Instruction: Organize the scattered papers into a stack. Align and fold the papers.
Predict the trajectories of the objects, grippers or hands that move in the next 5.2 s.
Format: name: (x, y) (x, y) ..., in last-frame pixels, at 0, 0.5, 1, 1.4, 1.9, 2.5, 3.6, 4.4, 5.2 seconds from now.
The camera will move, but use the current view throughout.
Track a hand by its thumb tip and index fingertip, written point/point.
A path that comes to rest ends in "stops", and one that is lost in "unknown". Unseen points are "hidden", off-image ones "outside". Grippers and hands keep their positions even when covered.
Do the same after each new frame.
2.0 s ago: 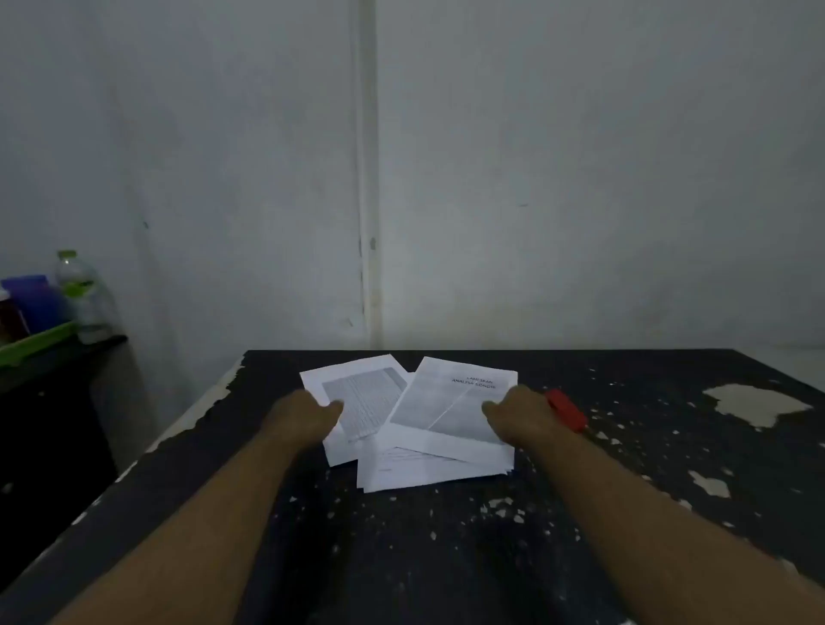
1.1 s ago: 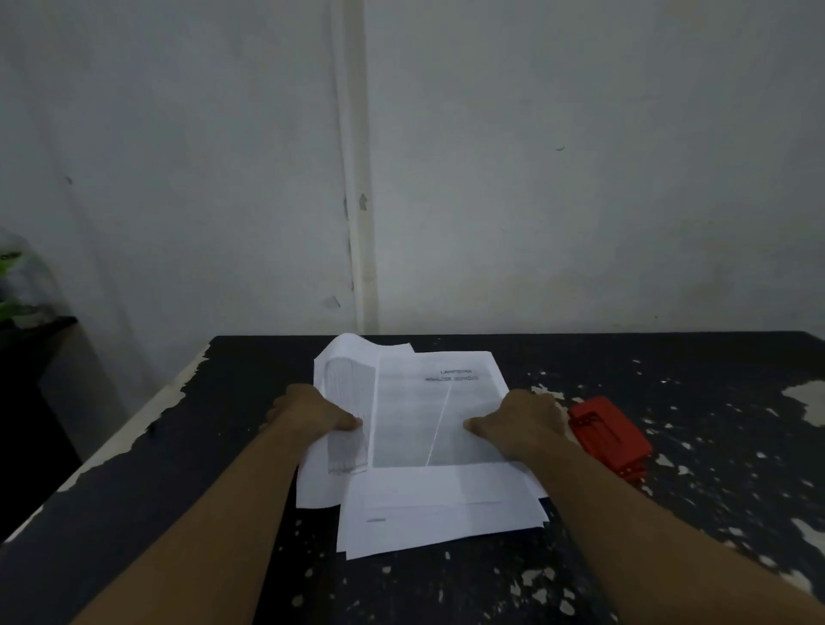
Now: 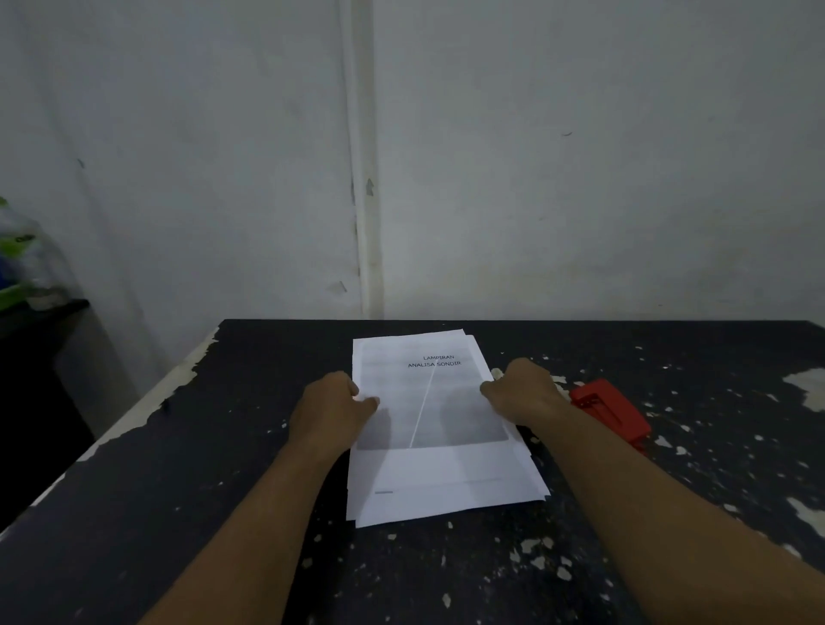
stack of printed papers: (434, 425) (434, 426) (431, 427) (424, 425) (440, 404) (444, 273) (451, 305) (459, 313) (465, 324)
left hand: (372, 394)/(353, 394) (387, 415)/(362, 407) (387, 416)/(364, 411) (378, 415)/(363, 414) (380, 399)/(378, 409) (365, 313)/(388, 305) (381, 216)/(357, 159) (371, 215)/(393, 230) (352, 194)/(392, 205)
right hand: (493, 388)/(506, 394) (492, 404)/(502, 404) (470, 416)/(486, 414) (463, 406)/(474, 395) (499, 404)/(487, 397) (525, 316)/(501, 318) (540, 223)/(588, 153) (555, 233)/(530, 247) (584, 203)/(545, 222)

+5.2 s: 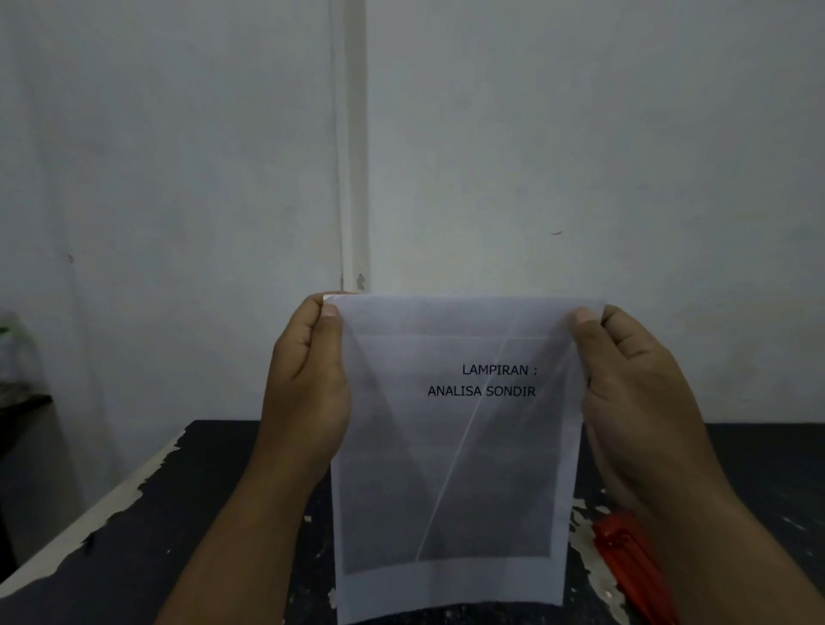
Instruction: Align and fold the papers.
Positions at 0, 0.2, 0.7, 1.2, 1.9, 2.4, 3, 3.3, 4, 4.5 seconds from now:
stack of printed papers: (456, 454) (462, 451) (471, 459) (433, 427) (436, 444) (436, 511) (452, 531) (497, 541) (435, 528) (481, 544)
left hand: (323, 297)/(369, 308) (339, 303)/(381, 311) (370, 343)/(394, 368) (331, 331)/(366, 342) (370, 341)/(363, 387) (442, 378)/(457, 379) (435, 396)/(440, 424) (411, 403)/(393, 443) (472, 397)/(476, 405) (380, 380)/(382, 374)
right hand: (588, 308)/(545, 328) (588, 311)/(547, 342) (583, 345)/(547, 362) (524, 375)/(497, 397) (539, 369)/(583, 312) (471, 380)/(458, 386) (474, 394)/(465, 417) (487, 397)/(481, 421) (481, 407)/(478, 430) (510, 405)/(515, 435)

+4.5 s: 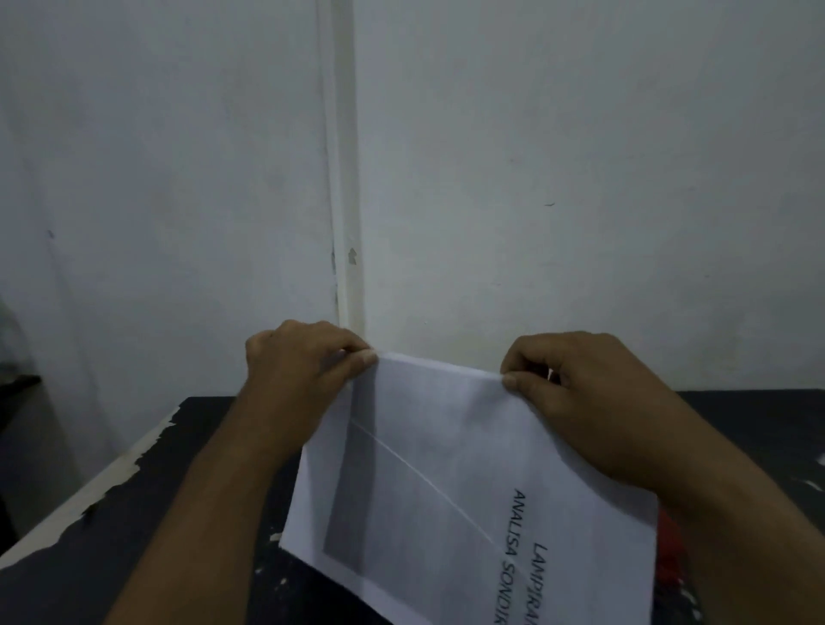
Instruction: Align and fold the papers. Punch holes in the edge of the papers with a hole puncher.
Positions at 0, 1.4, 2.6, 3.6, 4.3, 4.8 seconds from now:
stack of printed papers: (474, 503) (473, 496) (488, 521) (504, 538) (506, 542) (509, 552)
red hole puncher: (669, 548) (669, 548) (646, 544) (646, 547) (654, 561) (637, 552)
left hand: (374, 349)/(375, 344) (408, 445)/(415, 459) (430, 453)/(430, 474) (435, 468)/(429, 495) (433, 480)/(424, 505) (431, 480)/(429, 513)
right hand: (503, 371)/(507, 399) (675, 475)/(660, 499) (636, 487)/(620, 460) (624, 491)/(613, 460) (599, 493)/(579, 488) (579, 493)/(597, 474)

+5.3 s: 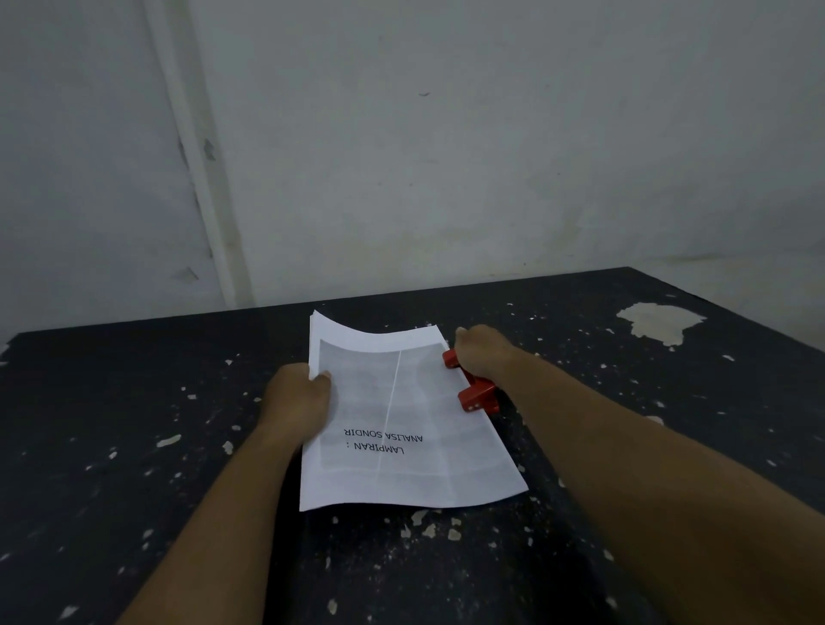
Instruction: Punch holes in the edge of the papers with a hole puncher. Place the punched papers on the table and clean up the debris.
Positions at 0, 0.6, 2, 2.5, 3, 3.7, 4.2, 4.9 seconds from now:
stack of printed papers: (397, 412) (393, 413) (382, 402) (362, 377) (371, 328) (346, 303) (343, 264) (325, 234)
red hole puncher: (476, 383) (474, 382) (514, 372) stops
left hand: (322, 368)/(323, 392) (322, 369)/(321, 391) (304, 358)/(311, 385) (275, 341)/(292, 365) (278, 326)/(198, 292) (228, 212)/(236, 244) (177, 276)/(209, 293) (156, 224)/(203, 271)
right hand: (453, 358)/(465, 344) (454, 353)/(468, 337) (482, 336)/(486, 350) (445, 345)/(443, 369) (442, 256)/(449, 277) (380, 149)/(380, 70) (410, 258)/(411, 259) (422, 213)/(404, 213)

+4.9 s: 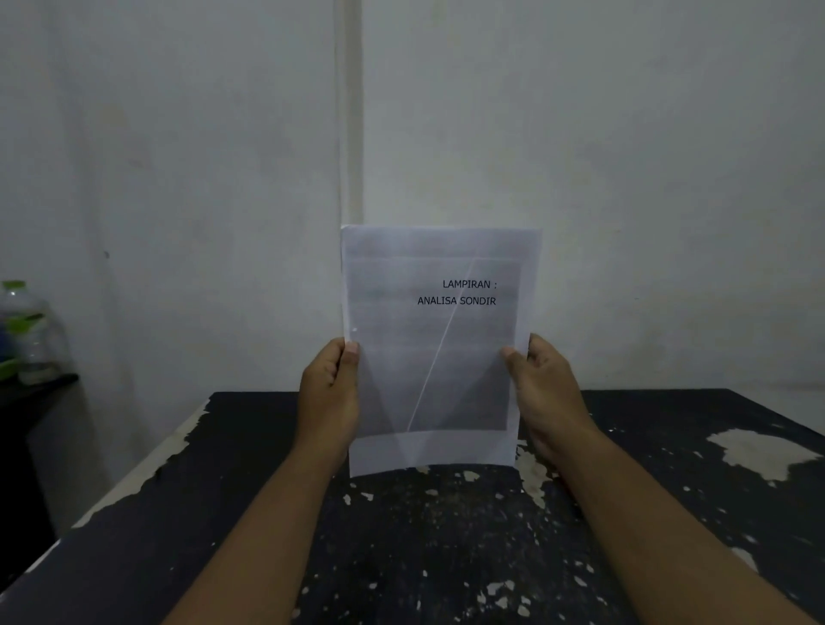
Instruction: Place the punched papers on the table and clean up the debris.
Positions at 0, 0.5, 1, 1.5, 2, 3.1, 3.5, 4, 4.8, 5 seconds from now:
stack of printed papers: (438, 348) (431, 402) (421, 407) (357, 474) (269, 471) (265, 457) stops
red hole puncher: (585, 476) (585, 476) (585, 476) (585, 476) (585, 476) (585, 476) (583, 474) (586, 472) (575, 452) (528, 436)
left hand: (352, 342)/(368, 370) (351, 389)/(377, 397) (345, 435)/(369, 438) (297, 480)/(294, 499) (181, 472)/(170, 486) (376, 412)/(368, 421) (547, 474)/(531, 459) (611, 510)/(567, 437) (604, 479)/(557, 417) (559, 459)/(503, 406)
right hand: (508, 343)/(495, 342) (505, 391)/(484, 393) (491, 447)/(480, 459) (425, 457)/(411, 475) (326, 471)/(323, 475) (447, 403)/(451, 425) (602, 445)/(591, 451) (609, 435)/(581, 457) (634, 428)/(602, 438) (582, 465)/(574, 463)

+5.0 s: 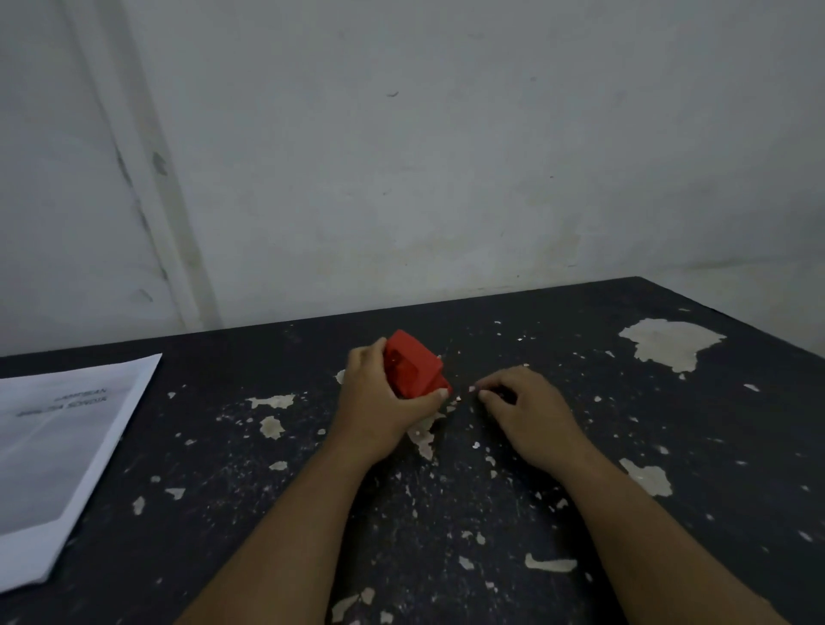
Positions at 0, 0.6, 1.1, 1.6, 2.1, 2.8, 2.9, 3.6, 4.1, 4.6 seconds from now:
red hole puncher: (414, 367) (399, 374) (388, 373) stops
tiny paper scraps: (473, 389) (464, 412) (513, 406) (561, 424) (580, 429) (586, 437) (586, 436) hidden hidden hidden
left hand: (449, 394)/(384, 332) (439, 401)/(364, 340) (491, 447)/(486, 429) (484, 447)/(487, 446) (475, 439)/(486, 435) (494, 435)/(487, 438) (489, 434)/(486, 438) (655, 498)/(673, 523) outside outside
right hand: (482, 392)/(473, 390) (452, 399)/(455, 401) (486, 379)/(480, 394) (507, 379)/(499, 390) (512, 382)/(503, 395) (513, 381)/(502, 393) (515, 381)/(502, 392) (753, 510)/(732, 534) outside outside

